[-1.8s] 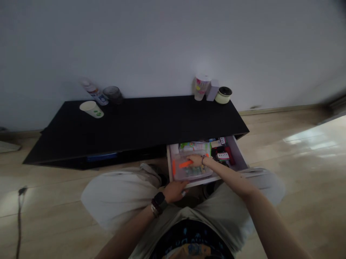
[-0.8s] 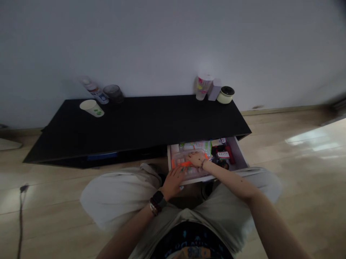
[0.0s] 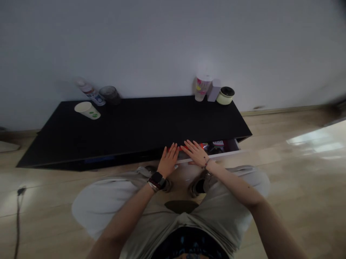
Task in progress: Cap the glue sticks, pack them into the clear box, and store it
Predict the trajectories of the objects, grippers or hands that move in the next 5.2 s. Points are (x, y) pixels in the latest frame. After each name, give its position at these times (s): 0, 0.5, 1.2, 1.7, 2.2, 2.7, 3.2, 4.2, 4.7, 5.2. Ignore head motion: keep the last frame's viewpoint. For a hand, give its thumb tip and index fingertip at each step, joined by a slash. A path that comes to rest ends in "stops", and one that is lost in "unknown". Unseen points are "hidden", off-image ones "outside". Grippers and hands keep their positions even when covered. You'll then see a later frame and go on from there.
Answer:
white drawer: (210, 154) (208, 149) (207, 147) (207, 148) (207, 148) (207, 148) (207, 148) hidden hidden (206, 167)
left hand: (177, 164)/(180, 147) (170, 154)/(174, 141) (168, 150)/(174, 141) (168, 149)/(173, 141) (155, 138)/(166, 127) (154, 122)/(153, 112) (150, 122)/(149, 110) outside unknown
right hand: (188, 162)/(181, 147) (187, 153)/(181, 142) (187, 147)/(180, 141) (186, 147)/(181, 139) (190, 157)/(179, 154) (188, 121)/(192, 107) (190, 120)/(192, 106) unknown

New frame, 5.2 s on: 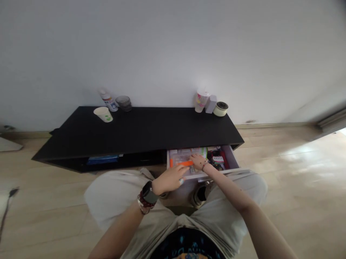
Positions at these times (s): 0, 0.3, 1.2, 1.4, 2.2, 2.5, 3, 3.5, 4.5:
white drawer: (204, 167) (203, 170) (199, 175) (200, 167) (185, 147) stops
clear box with orange latches: (188, 165) (188, 169) (201, 158) (202, 148) (172, 124) stops
clear lid with orange handle: (188, 163) (188, 167) (201, 154) (202, 143) (172, 120) (172, 119) (172, 119) (172, 118) (172, 115)
left hand: (185, 180)/(193, 171) (177, 192)/(182, 181) (171, 176)/(169, 162) (171, 165)/(168, 152) (152, 120)/(152, 119) (151, 119)/(151, 118) (154, 119)/(151, 117) (151, 119)/(150, 117) (154, 118)/(154, 123)
right hand: (190, 166)/(189, 161) (193, 165)/(190, 164) (205, 155)/(204, 150) (207, 146)/(208, 141) (175, 121)/(174, 118) (181, 116)/(186, 110) (187, 112)/(189, 118) (187, 109)/(185, 109) (174, 110)/(180, 112)

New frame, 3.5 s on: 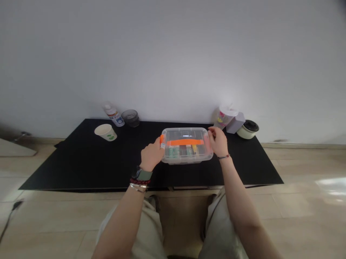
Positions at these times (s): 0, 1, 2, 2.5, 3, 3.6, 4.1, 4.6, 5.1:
clear box with orange latches: (187, 147) (185, 148) (165, 139) stops
clear lid with orange handle: (187, 142) (187, 140) (216, 148) stops
green glue stick: (183, 150) (183, 150) (183, 150) (183, 150) (184, 140) (186, 125) (189, 155) (193, 185) (187, 160)
white glue cap: hidden hidden (167, 136) (167, 136) (179, 128) (197, 116) (196, 151) (195, 149) (194, 148)
left hand: (161, 144)/(159, 139) (165, 143)/(164, 147) (139, 141)/(139, 134) (159, 142)/(161, 139) (166, 149)/(169, 147) (168, 146)/(169, 145) (189, 160)/(189, 153) (197, 165)/(202, 184) (192, 163)/(190, 159)
right hand: (207, 134)/(205, 132) (191, 136)/(198, 138) (219, 144)/(221, 148) (209, 133)/(209, 134) (162, 140)/(166, 138) (191, 121)/(195, 114) (189, 149)/(189, 144) unknown

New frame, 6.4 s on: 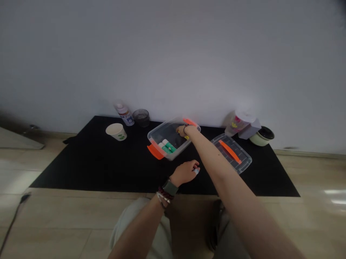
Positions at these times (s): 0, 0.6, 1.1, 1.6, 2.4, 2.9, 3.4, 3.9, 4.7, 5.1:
yellow glue stick: (194, 138) (198, 135) (204, 162) (206, 198) (191, 158) (191, 156) stops
yellow glue cap: (195, 133) (205, 126) (209, 157) (260, 138) (195, 145) stops
green glue stick: (170, 147) (170, 147) (170, 147) (170, 147) (170, 147) (170, 147) (182, 154) (198, 165) (202, 173) (196, 167)
white glue cap: (165, 142) (165, 142) (165, 142) (165, 142) (165, 142) (165, 142) (179, 147) (200, 154) (213, 163) (238, 144)
left hand: (198, 171)/(201, 168) (195, 154)/(193, 147) (207, 163)/(205, 170) (210, 177)/(212, 199) (192, 162)/(190, 160) (192, 158)/(193, 154) (197, 163)/(198, 160) (203, 159)/(202, 160) (208, 162)/(211, 174) (203, 166)/(199, 171)

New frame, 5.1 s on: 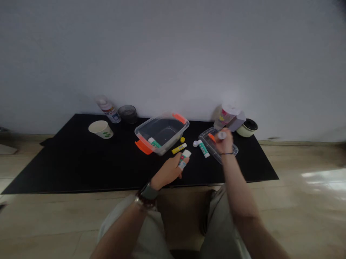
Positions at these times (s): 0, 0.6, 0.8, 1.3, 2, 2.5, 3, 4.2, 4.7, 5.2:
green glue stick: (184, 160) (187, 157) (183, 154) (183, 151) (180, 150) (187, 147) (191, 139) stops
white glue cap: (222, 135) (192, 141) (193, 153) hidden hidden (191, 154) stops
green glue stick: (156, 144) (156, 144) (156, 144) (156, 144) (156, 144) (156, 144) (156, 144) (156, 144) (156, 144) (190, 140)
white glue cap: (151, 140) (151, 140) (151, 140) (151, 140) (151, 140) (151, 140) (151, 140) (151, 140) (150, 141) (197, 128)
left hand: (190, 158)/(187, 163) (189, 162)/(187, 158) (184, 159)/(181, 152) (184, 156)/(180, 151) (181, 154)/(178, 150) (187, 153)/(183, 144) (185, 160)/(184, 149) (183, 157)/(184, 153) unknown
right hand: (214, 129)/(214, 138) (192, 141)/(191, 138) (189, 147)/(190, 146) (204, 179)/(203, 164) (190, 150)/(189, 150) (188, 143)/(191, 141) (191, 134)/(196, 131) (180, 123)/(181, 124) (144, 145)/(148, 143) (189, 138)/(195, 124)

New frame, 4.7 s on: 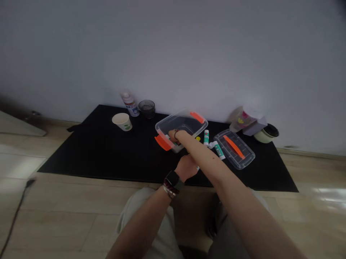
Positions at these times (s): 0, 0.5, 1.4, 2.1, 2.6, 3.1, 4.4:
green glue stick: (172, 140) (211, 140) (209, 173) (199, 154) (198, 157) stops
white glue cap: (167, 137) (219, 129) (238, 145) (213, 153) stops
right hand: (161, 141)/(165, 139) (211, 138)/(217, 125) (237, 139)/(238, 142) (218, 151)/(218, 150) (211, 187)/(212, 187) outside/(290, 256) (249, 138)/(238, 157)

